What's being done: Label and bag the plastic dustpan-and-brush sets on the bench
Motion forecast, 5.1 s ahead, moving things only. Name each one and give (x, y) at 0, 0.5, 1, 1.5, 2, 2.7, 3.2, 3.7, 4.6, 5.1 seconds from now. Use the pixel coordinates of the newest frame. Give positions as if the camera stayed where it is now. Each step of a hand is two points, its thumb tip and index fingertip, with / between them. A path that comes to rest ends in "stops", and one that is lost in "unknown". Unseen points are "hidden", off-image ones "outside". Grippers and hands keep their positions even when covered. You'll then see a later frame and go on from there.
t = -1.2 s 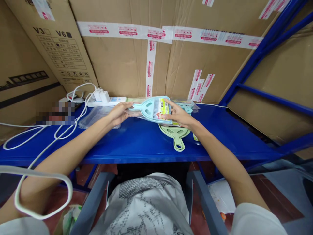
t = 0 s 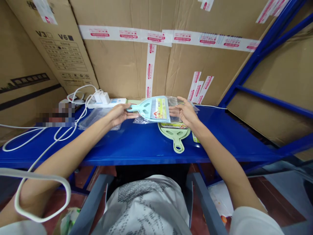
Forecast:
blue dustpan-and-brush set with label: (153, 110) (153, 108) (155, 111) (168, 102) (188, 101) (175, 104) (177, 104) (179, 105) stops
clear plastic bag: (159, 110) (158, 110) (157, 112) (170, 102) (188, 100) (178, 103) (180, 103) (182, 104) stops
green dustpan-and-brush set with label: (176, 133) (176, 133) (176, 133) (176, 133) (176, 133) (176, 133) (176, 133) (176, 133) (176, 133) (165, 133)
left hand: (132, 105)/(137, 105) (131, 103)/(137, 103) (133, 103)/(138, 103) (137, 101)/(143, 101) (139, 104)/(144, 106) (140, 105)/(145, 108) (142, 107)/(145, 110) (143, 108)/(145, 111) (143, 108)/(145, 111) (146, 113)/(146, 113)
right hand: (175, 107)/(176, 97) (171, 99)/(167, 106) (167, 109)/(169, 111) (181, 97)/(181, 102) (189, 93)/(188, 95) (173, 113)/(172, 102) unknown

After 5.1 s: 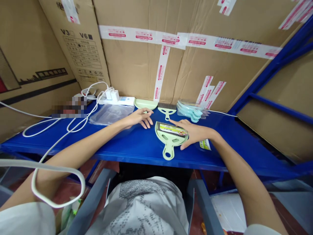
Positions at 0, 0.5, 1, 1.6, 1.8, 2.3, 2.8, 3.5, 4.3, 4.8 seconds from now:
green dustpan-and-brush set with label: (171, 136) (161, 136) (163, 124) (165, 128) (165, 127) (164, 128) (173, 114) (177, 109) (174, 115) (174, 124)
clear plastic bag: (110, 115) (110, 115) (110, 115) (110, 115) (110, 115) (110, 115) (110, 115) (120, 122) (137, 136) (141, 155)
left hand: (154, 114)/(153, 114) (151, 117)/(150, 116) (157, 122)/(157, 120) (157, 121)/(161, 116) (156, 120)/(161, 115) (157, 120)/(162, 115) (142, 106)/(144, 107) unknown
right hand: (181, 150)/(169, 119) (169, 151)/(167, 113) (166, 137)/(172, 108) (174, 134)/(166, 118) (174, 133)/(167, 114) (176, 142)/(165, 116) (181, 128)/(178, 103) (183, 123)/(184, 98) (184, 130)/(178, 105) (188, 134)/(173, 111)

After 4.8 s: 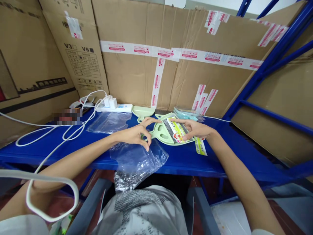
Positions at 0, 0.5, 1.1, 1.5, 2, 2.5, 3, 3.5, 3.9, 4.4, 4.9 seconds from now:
green dustpan-and-brush set with label: (170, 131) (169, 139) (166, 139) (149, 156) (159, 119) (160, 121) (161, 122) (162, 123) (162, 123) (163, 125) (162, 126)
clear plastic bag: (138, 162) (135, 165) (139, 168) (135, 165) (141, 118) (148, 117) (150, 119) (154, 123) (156, 122) (156, 125) (156, 126)
left hand: (151, 151)/(150, 147) (151, 151)/(150, 148) (151, 153)/(151, 150) (152, 156)/(152, 151) (132, 96)/(134, 99) (140, 108)/(146, 108) (142, 111)/(147, 112) (145, 116)/(150, 115) stops
right hand: (183, 140)/(169, 118) (184, 147)/(168, 125) (178, 146)/(163, 127) (163, 165)/(146, 139) (165, 136)/(168, 108) (168, 138)/(170, 109) (168, 137)/(170, 110) (171, 127)/(170, 110) (177, 115)/(170, 113) (172, 123)/(172, 117) (172, 123)/(173, 117)

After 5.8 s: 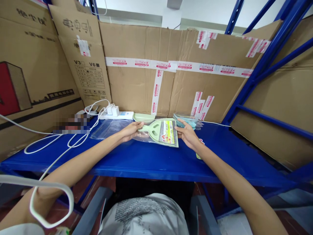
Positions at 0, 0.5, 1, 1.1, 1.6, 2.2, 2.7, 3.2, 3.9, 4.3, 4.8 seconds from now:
green dustpan-and-brush set with label: (161, 132) (160, 130) (161, 128) (161, 129) (161, 131) (162, 131) (161, 129) (163, 129) (195, 111) (188, 116) (181, 118)
clear plastic bag: (157, 133) (162, 131) (165, 131) (165, 132) (165, 134) (166, 133) (166, 131) (168, 131) (196, 110) (189, 114) (182, 117)
left hand: (145, 124)/(150, 124) (143, 120)/(148, 122) (143, 119)/(148, 121) (143, 119)/(149, 122) (145, 120)/(150, 123) (144, 121)/(150, 123) (145, 120)/(149, 123) (147, 121)/(150, 124) (151, 125)/(152, 127) stops
right hand: (174, 127)/(176, 118) (177, 124)/(182, 116) (176, 126)/(175, 124) (175, 127)/(173, 124) (172, 131)/(168, 124) (169, 132)/(169, 123) (178, 120)/(184, 120) (174, 130)/(176, 124) (201, 103)/(196, 103) (194, 106)/(191, 106) (193, 122)/(192, 121)

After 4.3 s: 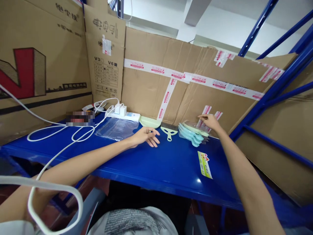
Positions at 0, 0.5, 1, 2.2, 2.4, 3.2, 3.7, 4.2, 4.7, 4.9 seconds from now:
green dustpan: (150, 122) (150, 122) (150, 122) (149, 124) (150, 127) (154, 131) (156, 141) (163, 146) (167, 151) (166, 152)
green hand brush with grey bristles: (169, 131) (169, 131) (169, 131) (168, 134) (168, 135) (184, 125) (175, 137) (182, 140) (180, 154) (173, 156)
left hand: (159, 133)/(159, 135) (159, 132)/(158, 135) (158, 131)/(157, 133) (147, 132)/(146, 133) (149, 133)/(144, 133) (150, 135)/(147, 132) (145, 137)/(149, 128) (148, 142)/(155, 133) (154, 149)/(159, 137) (154, 150)/(160, 138)
right hand: (201, 119)/(198, 119) (199, 135)/(198, 134) (198, 137)/(197, 138) (171, 145)/(166, 144) (174, 143)/(170, 141) (198, 128)/(205, 130) (187, 134)/(193, 132) (193, 131)/(195, 120) (171, 138)/(169, 129) (162, 144)/(158, 137)

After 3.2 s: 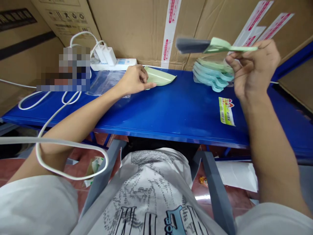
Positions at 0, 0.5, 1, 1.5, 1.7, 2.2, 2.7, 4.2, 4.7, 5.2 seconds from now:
green dustpan: (158, 78) (163, 91) (173, 96) (178, 101) (177, 103) (179, 101) (180, 101) (177, 98) (176, 80) (176, 83)
green hand brush with grey bristles: (211, 46) (191, 76) (204, 79) (197, 102) (187, 106) (191, 104) (193, 102) (177, 97) (175, 80) (175, 84)
left hand: (153, 86)/(150, 81) (147, 88)/(151, 76) (153, 95)/(160, 81) (161, 101)/(166, 85) (161, 102)/(167, 86) (161, 102)/(166, 86) (161, 101)/(167, 87) (164, 90)/(162, 86) (162, 79)/(156, 77) (164, 80)/(158, 78)
right hand: (239, 50)/(252, 53) (212, 68)/(224, 64) (228, 57)/(235, 33) (183, 81)/(181, 68) (170, 93)/(164, 85) (195, 117)/(184, 84) (202, 122)/(191, 81) (186, 101)/(179, 83) (194, 87)/(196, 65) (180, 101)/(184, 70)

